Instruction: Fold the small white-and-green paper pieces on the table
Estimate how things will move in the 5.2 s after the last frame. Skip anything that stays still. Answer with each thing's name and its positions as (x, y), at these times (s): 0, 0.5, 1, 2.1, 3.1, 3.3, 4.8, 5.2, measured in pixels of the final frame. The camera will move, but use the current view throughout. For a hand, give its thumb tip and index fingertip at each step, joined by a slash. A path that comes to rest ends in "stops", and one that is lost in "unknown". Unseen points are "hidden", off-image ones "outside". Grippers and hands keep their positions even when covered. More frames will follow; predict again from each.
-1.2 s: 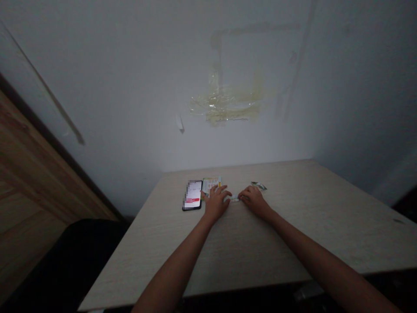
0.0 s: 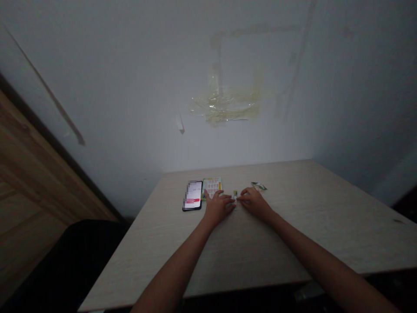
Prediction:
right hand: (242, 201)/(237, 200) (241, 201)/(237, 200) (241, 200)/(237, 198) (241, 199)/(237, 197) (241, 196)/(237, 191) (241, 197)/(237, 194) (239, 199)/(239, 197) (239, 204)/(239, 197)

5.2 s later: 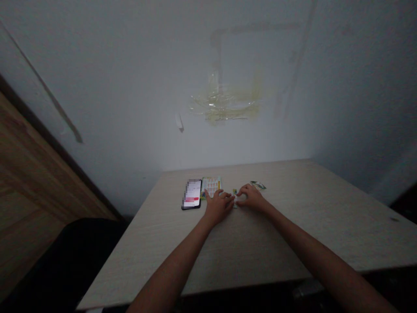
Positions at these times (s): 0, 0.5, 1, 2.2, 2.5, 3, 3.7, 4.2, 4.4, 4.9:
right hand: (238, 203)/(238, 196) (238, 208)/(238, 196) (240, 201)/(238, 201) (239, 192)/(237, 191) (239, 192)/(236, 190) (238, 194)/(237, 193) (238, 197)/(238, 194) (238, 201)/(238, 193) (237, 204)/(238, 193) (238, 207)/(237, 193)

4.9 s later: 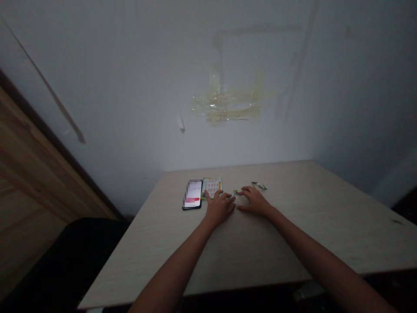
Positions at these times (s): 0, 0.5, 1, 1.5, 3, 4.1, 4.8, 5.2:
right hand: (239, 207)/(238, 194) (242, 201)/(239, 201) (241, 196)/(238, 195) (241, 194)/(237, 191) (239, 201)/(238, 194) (239, 207)/(237, 194) (239, 206)/(237, 194) (239, 199)/(238, 199)

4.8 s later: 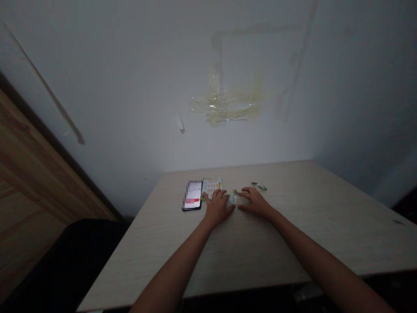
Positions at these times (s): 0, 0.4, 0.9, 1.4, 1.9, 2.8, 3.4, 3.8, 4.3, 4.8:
right hand: (239, 207)/(237, 194) (239, 200)/(238, 199) (241, 196)/(242, 198) (239, 197)/(238, 197) (237, 199)/(237, 198) (237, 199)/(237, 197) (237, 200)/(236, 197) (239, 199)/(238, 197) stops

